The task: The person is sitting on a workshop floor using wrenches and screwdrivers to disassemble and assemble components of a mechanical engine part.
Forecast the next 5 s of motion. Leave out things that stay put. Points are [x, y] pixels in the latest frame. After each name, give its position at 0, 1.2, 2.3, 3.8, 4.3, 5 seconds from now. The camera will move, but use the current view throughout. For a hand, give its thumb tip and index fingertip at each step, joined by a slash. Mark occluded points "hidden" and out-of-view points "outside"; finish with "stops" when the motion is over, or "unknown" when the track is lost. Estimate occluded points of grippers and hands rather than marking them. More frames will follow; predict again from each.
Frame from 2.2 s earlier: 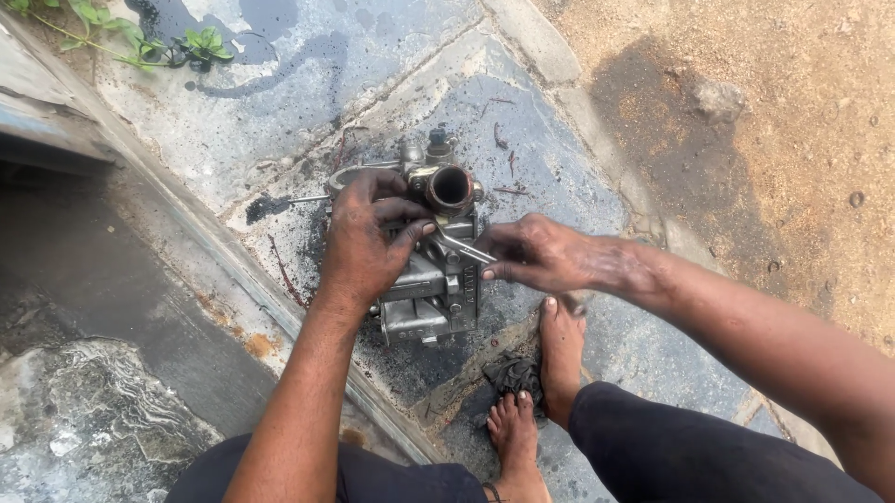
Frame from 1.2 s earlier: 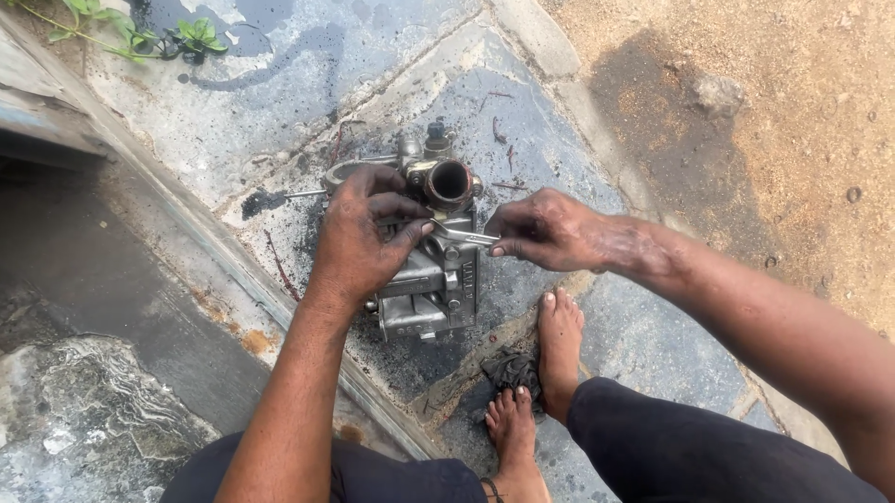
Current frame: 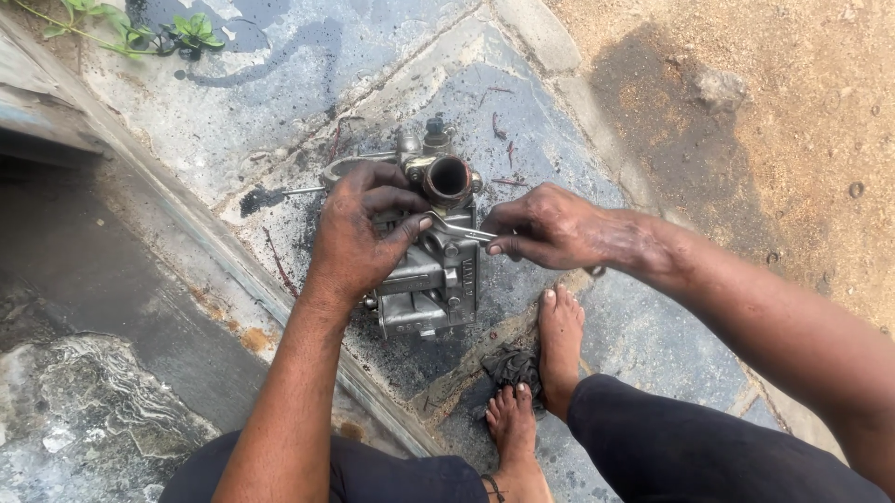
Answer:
silver metal wrench: [513, 245] [505, 247] [410, 288] [431, 295] [512, 244] [419, 298]
left hand: [431, 230]/[419, 212] [423, 215]/[413, 209] stops
right hand: [493, 255]/[488, 247] [486, 263]/[486, 254] [433, 298]/[411, 272] [444, 294]/[425, 276] [484, 251]/[484, 243] [438, 297]/[420, 279]

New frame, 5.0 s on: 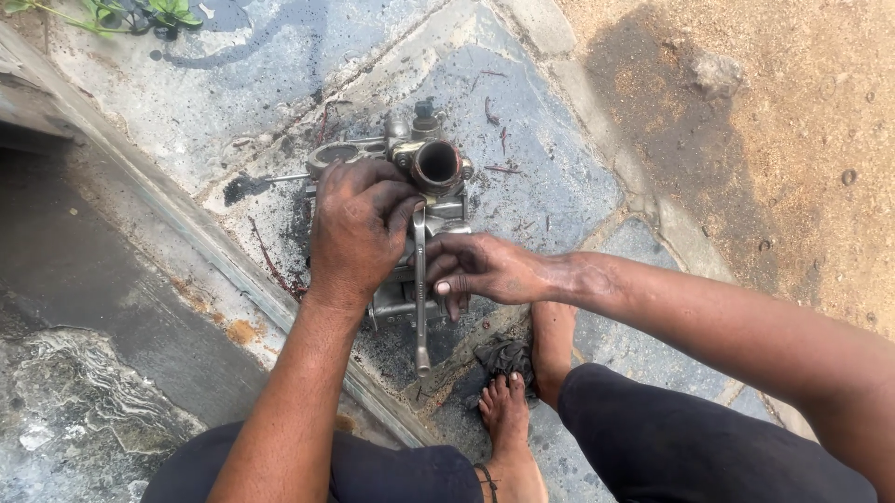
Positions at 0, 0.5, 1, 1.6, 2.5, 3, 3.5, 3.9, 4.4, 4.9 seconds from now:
silver metal wrench: [421, 289] [489, 254] [485, 261] [415, 281] [454, 284] [438, 281] [510, 239] [435, 283] [495, 239] [477, 269]
right hand: [441, 288]/[422, 270] [476, 261]/[464, 249] [469, 271]/[465, 256] [442, 305]/[414, 251] [458, 287]/[443, 272] [453, 294]/[424, 252] [489, 247]/[476, 237] [454, 300]/[428, 267] [489, 252]/[469, 242] [473, 270]/[463, 262]

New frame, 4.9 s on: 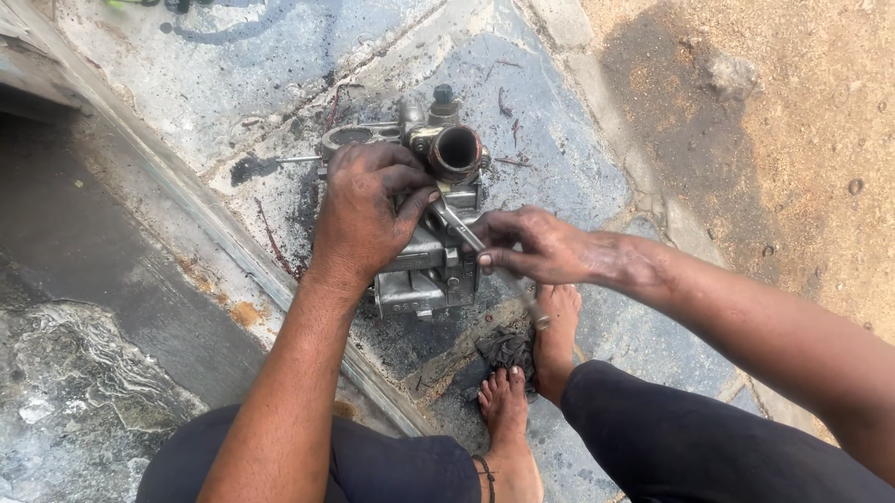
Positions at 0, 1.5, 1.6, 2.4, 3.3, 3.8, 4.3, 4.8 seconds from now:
silver metal wrench: [488, 260] [436, 278] [429, 276] [476, 272] [514, 230] [464, 277] [460, 270] [511, 238]
right hand: [484, 260]/[473, 252] [458, 292]/[432, 260] [457, 295]/[429, 258] [477, 272]/[463, 260] [498, 231]/[488, 238] [471, 274]/[455, 261] [476, 277]/[445, 245] [498, 247]/[487, 236]

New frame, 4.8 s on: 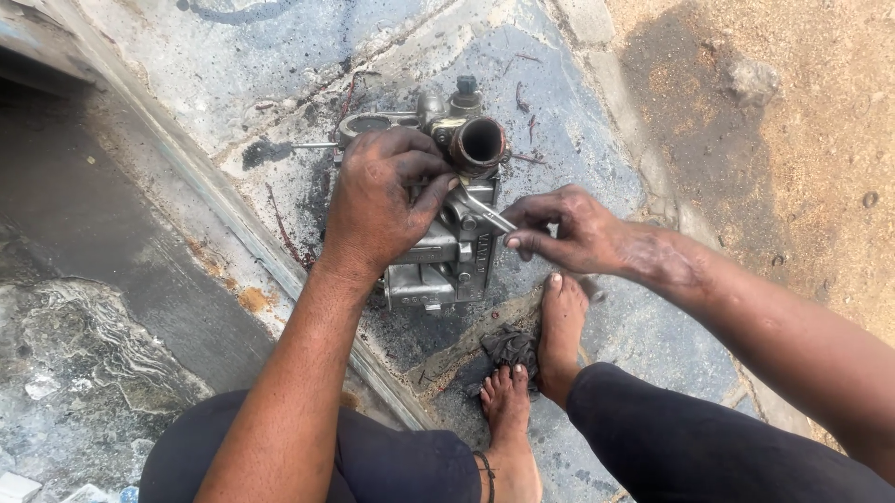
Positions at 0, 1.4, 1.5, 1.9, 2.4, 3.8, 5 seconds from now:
silver metal wrench: [524, 238] [492, 266] [476, 272] [450, 264] [528, 225] [517, 236] [492, 247]
right hand: [511, 246]/[499, 235] [494, 269]/[478, 251] [480, 277]/[463, 259] [471, 275]/[443, 238] [511, 236]/[498, 218] [500, 244]/[487, 227] [491, 251]/[467, 235]

